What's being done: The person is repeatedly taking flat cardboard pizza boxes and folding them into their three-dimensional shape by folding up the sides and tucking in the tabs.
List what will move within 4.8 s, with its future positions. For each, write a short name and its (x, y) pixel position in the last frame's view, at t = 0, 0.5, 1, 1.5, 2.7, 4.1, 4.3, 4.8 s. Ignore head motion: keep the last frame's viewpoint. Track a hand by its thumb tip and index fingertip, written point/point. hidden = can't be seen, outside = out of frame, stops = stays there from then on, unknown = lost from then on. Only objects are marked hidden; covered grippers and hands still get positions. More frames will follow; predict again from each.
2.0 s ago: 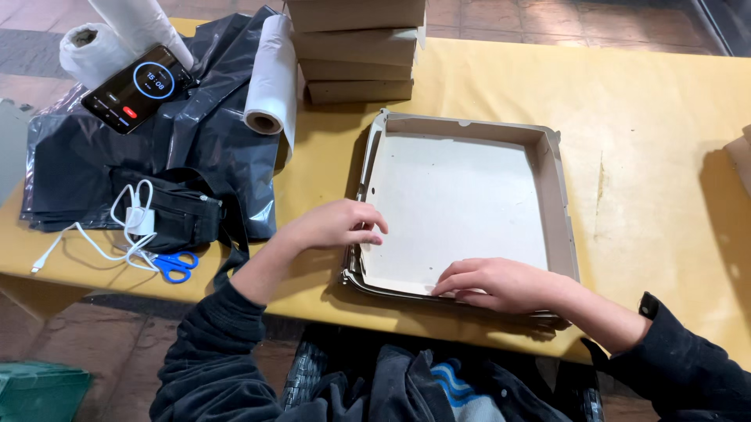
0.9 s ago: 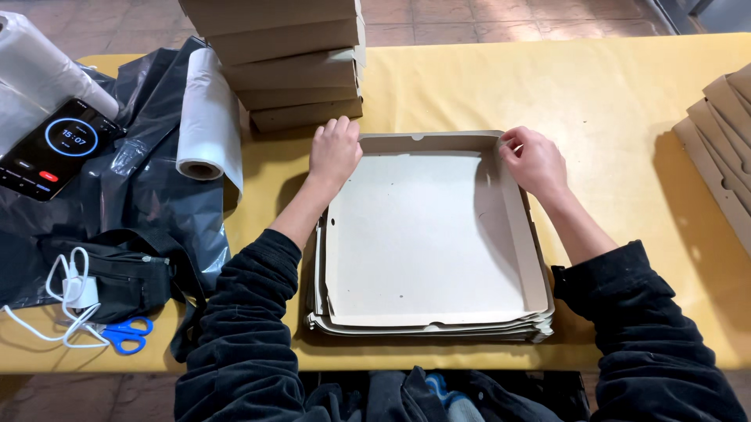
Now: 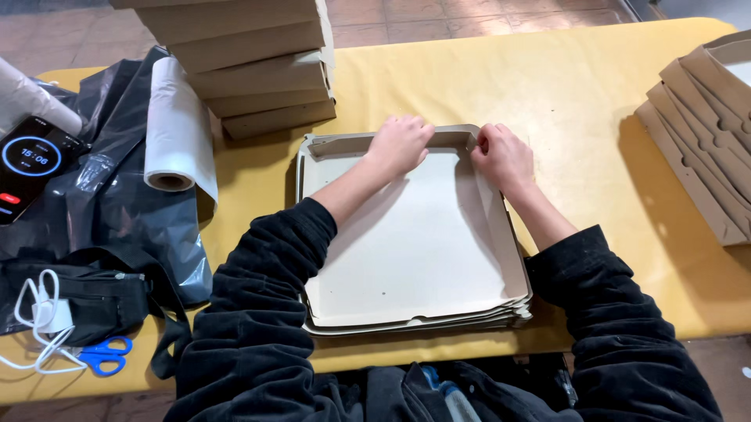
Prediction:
brown cardboard pizza tray with white inside: (737, 70) (737, 70) (737, 70) (737, 70) outside (496, 206) (460, 278) (421, 268)
left hand: (424, 153)/(425, 135) (470, 148)/(472, 140) (470, 149)/(473, 143) (475, 146)/(473, 146) (559, 202)/(572, 186) (472, 300)/(476, 289) (491, 310)/(488, 297) (499, 291)/(491, 284)
right hand: (477, 149)/(483, 145) (477, 162)/(481, 151) (470, 168)/(477, 153) (474, 168)/(478, 153) outside (540, 251)/(551, 248) (508, 269)/(517, 266) (504, 288)/(498, 270)

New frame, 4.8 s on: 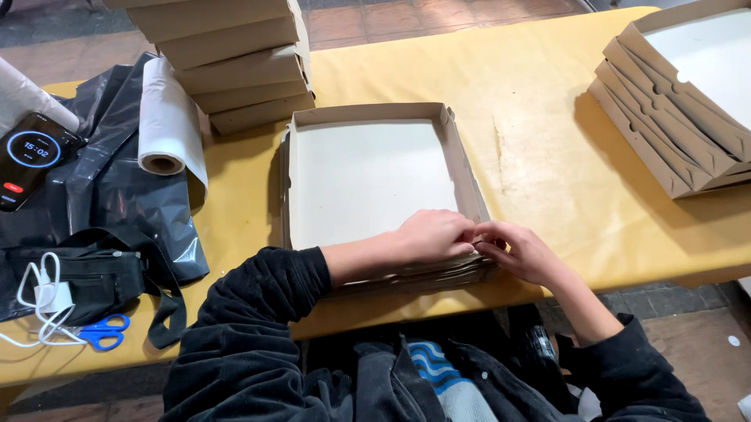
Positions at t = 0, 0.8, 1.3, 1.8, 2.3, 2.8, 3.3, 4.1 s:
brown cardboard pizza tray with white inside: (378, 184) (380, 193) (375, 196) (379, 198) (375, 196) (370, 202) (378, 199) (380, 199)
left hand: (473, 248)/(465, 245) (476, 244)/(483, 241) (460, 255)/(465, 239) (298, 258)/(305, 259) (310, 263)/(301, 260) (297, 257)/(294, 257) (311, 141)/(307, 131) (301, 133)/(303, 133)
right hand: (478, 248)/(472, 233) (484, 237)/(480, 212) (485, 235)/(481, 215) (489, 228)/(485, 207) (390, 274)/(377, 255) (377, 297)/(369, 286) (389, 294)/(376, 281) (393, 288)/(379, 276)

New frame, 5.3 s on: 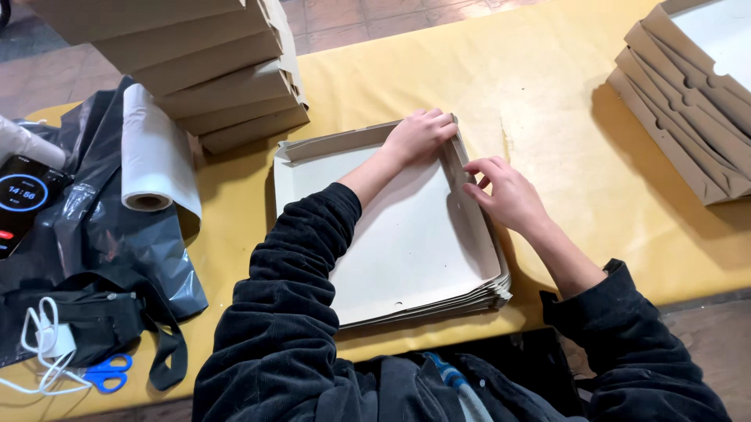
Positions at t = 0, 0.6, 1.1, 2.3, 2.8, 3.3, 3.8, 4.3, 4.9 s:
brown cardboard pizza tray with white inside: (393, 223) (395, 223) (395, 222) (382, 208) (382, 208) (382, 208) (382, 208) (382, 208) hidden
brown cardboard pizza tray with white inside: (716, 41) (716, 41) (716, 41) outside outside outside (546, 76) (370, 181) (356, 225)
left hand: (443, 136)/(447, 131) (448, 132)/(444, 135) (447, 135)/(444, 135) (533, 220)/(527, 204) (533, 217)/(533, 207) (543, 206)/(541, 192) (409, 134)/(425, 125) (261, 196)/(300, 195) (284, 252)/(273, 223)
right hand: (466, 187)/(466, 170) (464, 191)/(463, 172) (462, 192)/(461, 172) outside outside outside (626, 128)/(627, 123) (445, 249)/(447, 246) (435, 285)/(443, 282)

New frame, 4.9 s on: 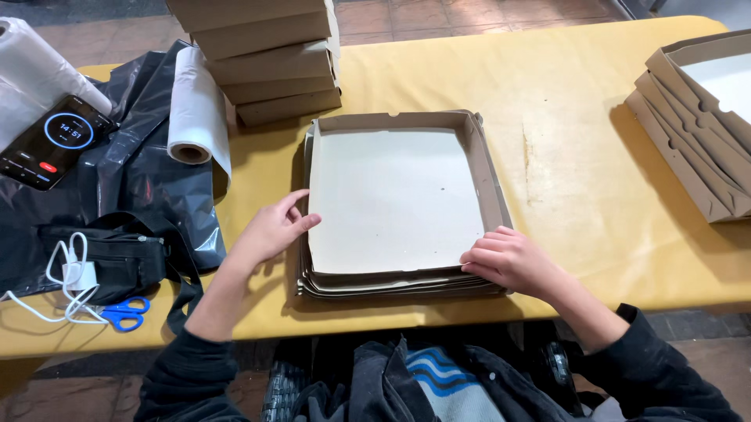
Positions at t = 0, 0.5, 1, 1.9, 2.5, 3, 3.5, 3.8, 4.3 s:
left hand: (320, 218)/(308, 193) (460, 281)/(453, 266) (493, 261)/(484, 256) (411, 257)/(416, 252) (311, 265)/(314, 260) (330, 261)/(319, 257) (318, 219)/(314, 210) (325, 174)/(318, 151) (323, 137)/(324, 131)
right hand: (463, 265)/(470, 263) (469, 265)/(474, 263) (502, 247)/(498, 237) (514, 240)/(505, 237) (389, 275)/(383, 273) (364, 292)/(360, 284) (380, 305)/(370, 300) (383, 274)/(376, 269) (400, 252)/(384, 247)

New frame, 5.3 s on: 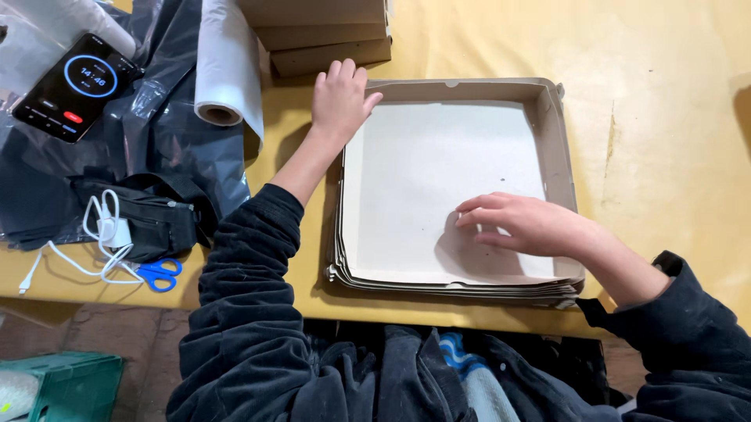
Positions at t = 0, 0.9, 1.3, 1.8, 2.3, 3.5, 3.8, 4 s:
brown cardboard pizza tray with white inside: (449, 185) (459, 186) (464, 188) (459, 184) (467, 204) stops
brown cardboard pizza tray with white inside: hidden outside outside outside outside outside (571, 70) (529, 94)
left hand: (381, 96)/(357, 87) (546, 91)/(542, 95) (540, 94)/(547, 97) (535, 112)/(542, 80) (634, 164)/(650, 146) (491, 164)/(492, 149) (408, 173)/(400, 142) (380, 198)/(366, 159)
right hand: (478, 239)/(460, 229) (561, 154)/(559, 148) (553, 159)/(555, 146) (601, 155)/(602, 141) outside outside (663, 197)/(670, 195) (626, 217)/(630, 213)

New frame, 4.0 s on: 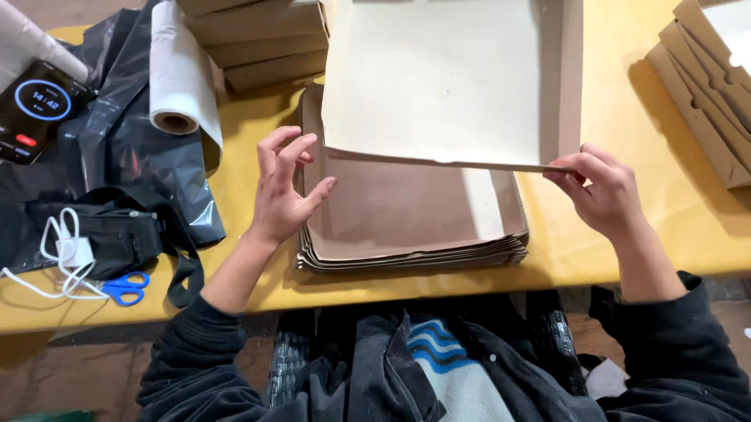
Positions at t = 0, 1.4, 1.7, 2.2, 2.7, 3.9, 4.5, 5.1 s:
brown cardboard pizza tray with white inside: (448, 73) (394, 194) (393, 194) (389, 195) (391, 202) (396, 176) (402, 177) (403, 160)
left hand: (332, 180)/(313, 142) (316, 244)/(328, 240) (324, 237)/(331, 235) (323, 238)/(326, 239) (339, 238)/(333, 228) (496, 212)/(484, 215) (505, 203)/(484, 196) (469, 72)/(473, 66)
right hand: (550, 174)/(553, 170) (464, 238)/(463, 234) (384, 273)/(375, 254) (380, 287)/(366, 268) (376, 299)/(361, 280) (509, 219)/(507, 206) (523, 214)/(516, 200) (497, 128)/(496, 105)

